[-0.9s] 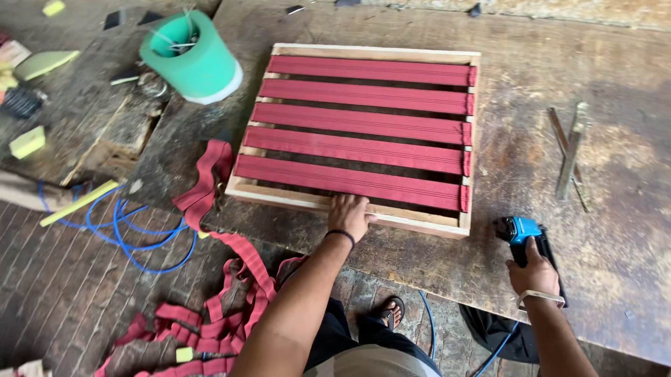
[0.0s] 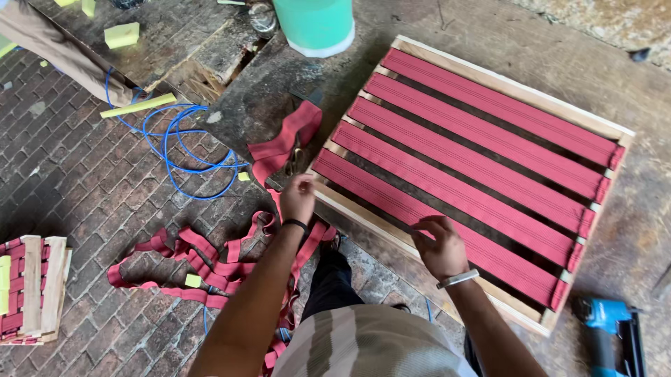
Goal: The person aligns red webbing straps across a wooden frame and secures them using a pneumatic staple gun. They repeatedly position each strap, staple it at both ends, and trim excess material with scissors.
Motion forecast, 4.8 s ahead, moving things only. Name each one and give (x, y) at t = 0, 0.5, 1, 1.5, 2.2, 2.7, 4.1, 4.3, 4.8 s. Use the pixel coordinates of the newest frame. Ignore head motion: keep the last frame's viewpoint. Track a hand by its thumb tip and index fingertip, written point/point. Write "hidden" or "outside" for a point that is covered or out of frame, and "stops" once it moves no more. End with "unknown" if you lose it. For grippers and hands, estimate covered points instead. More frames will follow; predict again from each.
loose red webbing strap: (278, 152) (301, 169) (314, 142) (287, 153) (358, 202) (435, 274) (513, 372) outside (509, 352)
wooden frame with red straps: (472, 176) (472, 176) (472, 176) (472, 176) (472, 176) (474, 190) (511, 225) (516, 229) (528, 238)
metal scissors: (296, 157) (297, 146) (308, 146) (347, 126) (333, 99) stops
left hand: (311, 182)/(309, 178) (275, 144)/(273, 138) (289, 95)/(289, 82) (253, 92)/(251, 90) (355, 155)/(359, 157) (462, 238)/(467, 237) (486, 349)/(492, 328) (481, 345)/(487, 325) (523, 343)/(510, 336)
right hand: (414, 234)/(413, 226) (300, 174)/(306, 158) (298, 166)/(313, 165) (350, 135)/(349, 136) (426, 171)/(439, 163) (456, 257)/(465, 242) outside outside outside/(562, 369)

